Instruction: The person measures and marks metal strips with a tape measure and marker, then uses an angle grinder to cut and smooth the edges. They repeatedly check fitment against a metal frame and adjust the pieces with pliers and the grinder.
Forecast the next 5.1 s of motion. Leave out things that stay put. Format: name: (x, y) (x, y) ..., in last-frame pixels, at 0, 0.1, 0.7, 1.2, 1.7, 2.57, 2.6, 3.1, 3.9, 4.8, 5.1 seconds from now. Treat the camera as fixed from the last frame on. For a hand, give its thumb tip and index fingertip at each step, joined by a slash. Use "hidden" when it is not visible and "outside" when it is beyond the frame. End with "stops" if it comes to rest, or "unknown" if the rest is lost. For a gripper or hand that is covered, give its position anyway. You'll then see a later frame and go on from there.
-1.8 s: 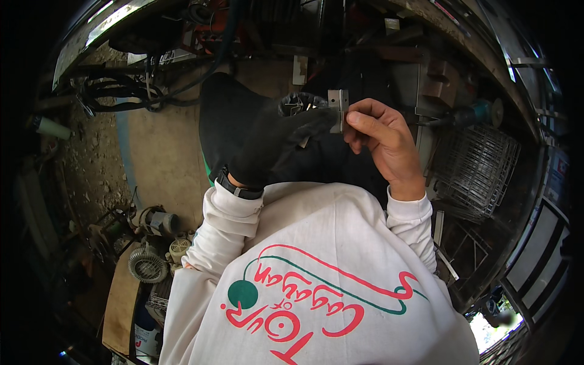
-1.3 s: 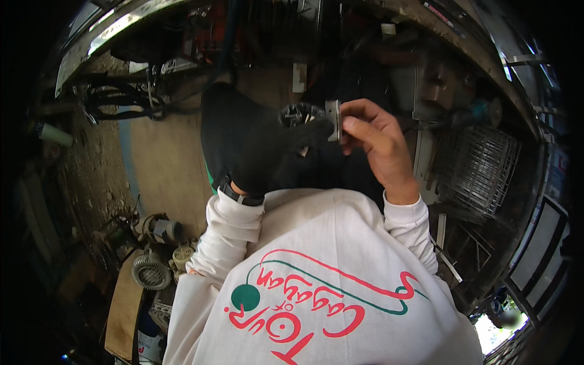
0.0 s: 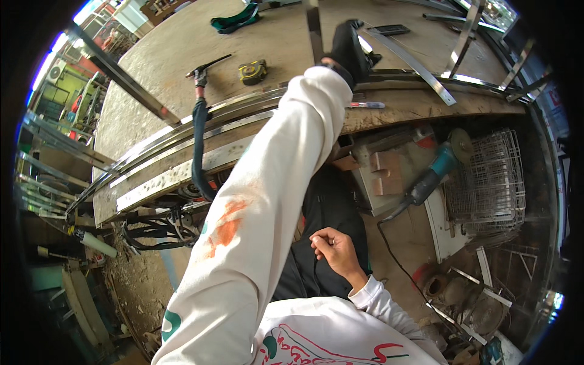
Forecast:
bunch of small metal plates: (367, 47) (370, 59) (359, 60) stops
teal angle grinder: (442, 165) (442, 165) (442, 165) (442, 165) (442, 165) (444, 190) (444, 193) (438, 229) (412, 215) (396, 199) (396, 199)
long narrow metal strip: (233, 125) (233, 125) (241, 127) (264, 129) (262, 129) (272, 143) (272, 143) (272, 143) (280, 142) stops
white marker pen: (366, 105) (366, 105) (366, 105) (397, 107) stops
blue translucent marker cap: (376, 105) (376, 105) (376, 105) (413, 111) (414, 113) stops
left hand: (379, 45)/(375, 39) (377, 47)/(377, 43) (289, 122)/(286, 108) (291, 126)/(285, 120) (289, 127)/(281, 121) (326, 173)/(327, 160) (342, 190)/(344, 175) (406, 279)/(414, 275) (340, 145)/(344, 125) (339, 147)/(347, 138) (338, 147)/(346, 138)
right hand: (314, 238)/(311, 240) (318, 237)/(315, 239) (367, 140)/(369, 127) (406, 108)/(409, 105) (403, 112)/(406, 104) (440, 186)/(440, 190) (441, 193)/(440, 194) (474, 233)/(438, 203) (405, 209)/(412, 191) (383, 189)/(397, 172) (383, 189)/(399, 171)

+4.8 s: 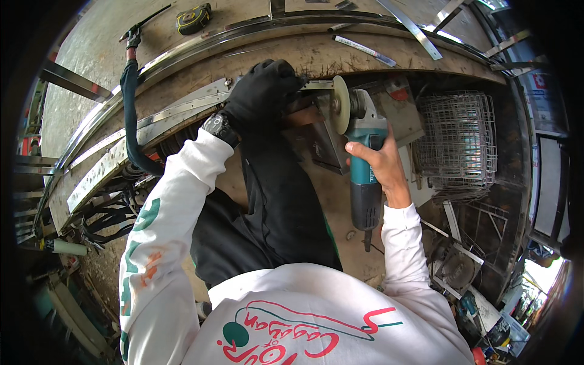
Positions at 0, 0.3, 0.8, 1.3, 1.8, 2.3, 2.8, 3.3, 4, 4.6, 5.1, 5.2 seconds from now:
teal angle grinder: (365, 155) (366, 156) (367, 150) (364, 161) (362, 156) (377, 150) (369, 131) (370, 149) (381, 160) (413, 178) (398, 170) (391, 165)
long narrow metal strip: (208, 103) (210, 103) (209, 102) (211, 103) (212, 103) (211, 104) (209, 102) (209, 102) (217, 108) (169, 142) (188, 119) (193, 116)
left hand: (291, 96)/(301, 85) (290, 97)/(299, 86) (292, 93)/(300, 85) (294, 93)/(296, 85) (292, 93)/(295, 85) (289, 94)/(292, 85) (288, 93)/(290, 83) (288, 93)/(294, 81) (295, 104)/(303, 94) (327, 121)/(330, 116) (307, 104)/(311, 82) (307, 104)/(313, 80)
right hand: (349, 145)/(364, 123) (350, 145)/(366, 122) (352, 141)/(366, 114) (348, 155)/(364, 127) (346, 145)/(362, 119) (360, 156)/(390, 117) (356, 141)/(387, 101) (358, 158)/(387, 117) (365, 166)/(399, 129) (403, 173)/(430, 151) (382, 172)/(419, 142) (374, 167)/(410, 134)

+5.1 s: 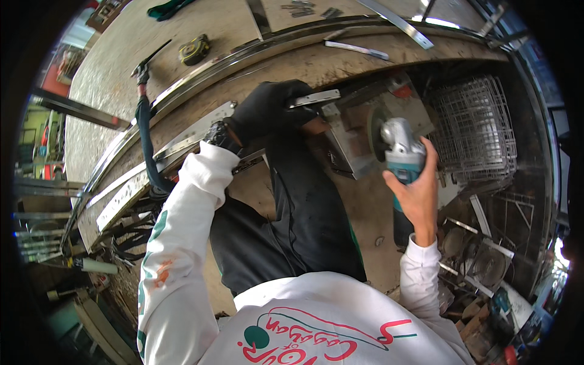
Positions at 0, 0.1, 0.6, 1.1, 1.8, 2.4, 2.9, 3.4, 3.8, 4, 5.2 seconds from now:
teal angle grinder: (404, 168) (395, 164) (377, 144) (383, 175) (372, 169) (369, 157) (372, 168) (373, 168) (397, 176) (407, 175) (388, 155)
long narrow metal strip: (196, 140) (202, 136) (206, 136) (207, 137) (202, 139) (198, 139) (195, 145) (204, 145) (195, 154) (189, 161) (235, 128)
left hand: (307, 115)/(309, 94) (307, 115)/(310, 92) (301, 118)/(303, 96) (302, 114)/(304, 97) (302, 112)/(307, 94) (304, 113)/(311, 104) (302, 117)/(308, 98) (307, 119)/(307, 98) (322, 137)/(323, 122) (336, 137)/(335, 124) (322, 119)/(322, 108)
right hand: (390, 173)/(423, 138) (381, 169)/(412, 131) (368, 153)/(395, 108) (366, 176)/(396, 138) (352, 165)/(373, 138) (352, 156)/(391, 119) (355, 174)/(397, 141) (355, 173)/(397, 141) (378, 172)/(419, 149) (390, 168)/(426, 148) (372, 161)/(412, 128)

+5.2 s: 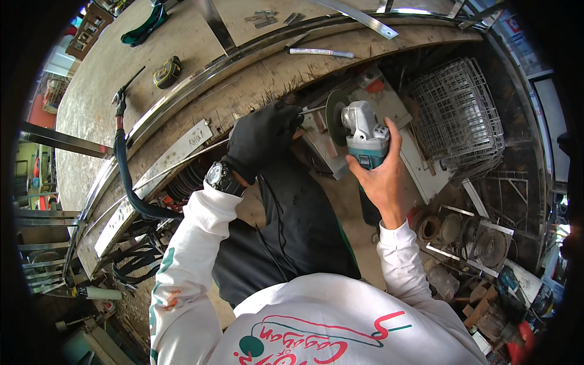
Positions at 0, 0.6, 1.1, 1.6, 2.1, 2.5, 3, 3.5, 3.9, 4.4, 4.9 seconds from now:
teal angle grinder: (367, 150) (371, 159) (378, 165) (376, 161) (381, 179) (392, 179) (405, 127) (396, 104) (393, 102) (389, 104) (381, 88)
long narrow metal strip: (208, 148) (215, 149) (217, 154) (212, 152) (197, 149) (201, 121) (201, 121) (201, 121) (199, 123) (173, 146) (196, 131)
left hand: (296, 124)/(295, 113) (291, 132)/(298, 118) (291, 139)/(298, 121) (296, 121)/(294, 116) (287, 112)/(285, 94) (274, 100)/(261, 72) (392, 194)/(378, 159) (212, 131)/(203, 111) (197, 137)/(193, 127) (183, 153)/(176, 149) (165, 86)/(150, 80)
right hand: (352, 158)/(388, 119) (353, 168)/(387, 128) (360, 168)/(382, 125) (355, 164)/(388, 122) (367, 176)/(387, 142) (401, 171)/(385, 162) (388, 127)/(386, 128) (382, 105)/(388, 114) (375, 108)/(392, 117) (379, 127)/(390, 129) (393, 131)/(399, 122)

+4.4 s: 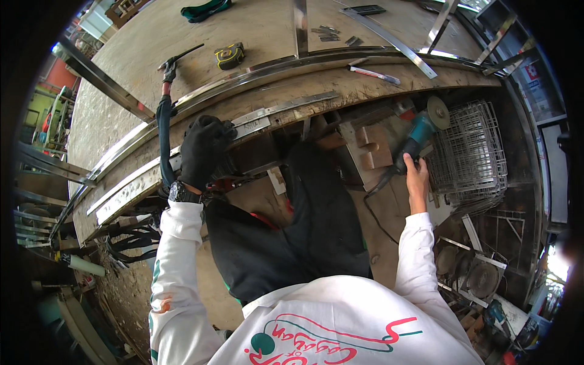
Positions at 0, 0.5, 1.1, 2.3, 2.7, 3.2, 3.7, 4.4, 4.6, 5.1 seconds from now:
teal angle grinder: (420, 133) (421, 119) stops
long narrow metal strip: (232, 123) (264, 109) stops
yellow and black tape measure: (229, 57) (229, 57) (259, 91) (253, 126) (216, 137) (225, 129) (229, 127) (233, 124) stops
left hand: (229, 135)/(224, 130) (226, 66)/(211, 56) (270, 109)/(265, 79) (267, 144)/(262, 111) (220, 144)/(215, 123) (238, 130)/(239, 119) (242, 124)/(240, 118) (247, 127)/(245, 115) stops
right hand: (405, 153)/(412, 156) (421, 157)/(426, 150) (345, 152)/(342, 135) (351, 103)/(352, 99) (344, 96)/(345, 91) (341, 96)/(342, 92) (344, 91)/(342, 84) stops

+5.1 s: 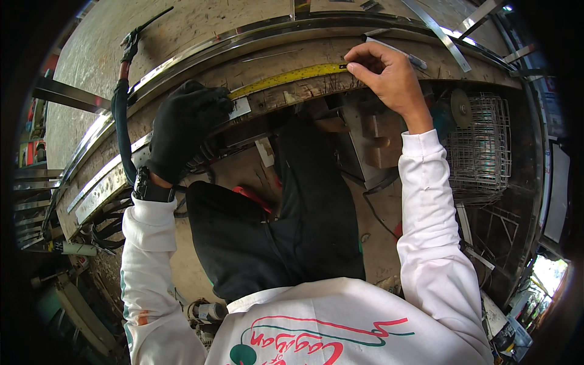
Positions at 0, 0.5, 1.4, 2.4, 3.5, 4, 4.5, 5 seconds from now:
white marker pen: (398, 50) (398, 50) (415, 35) (423, 35) (426, 78) (392, 63) (369, 81) (366, 79)
blue translucent marker cap: (417, 62) (417, 62) hidden (421, 27) (382, 48) stops
right hand: (350, 65)/(349, 58) (348, 63)/(347, 57) (414, 55)/(415, 45) (423, 32)/(409, 43) (412, 59)/(404, 40) (365, 63)/(352, 56) (332, 77)/(337, 72) (330, 77)/(334, 71)

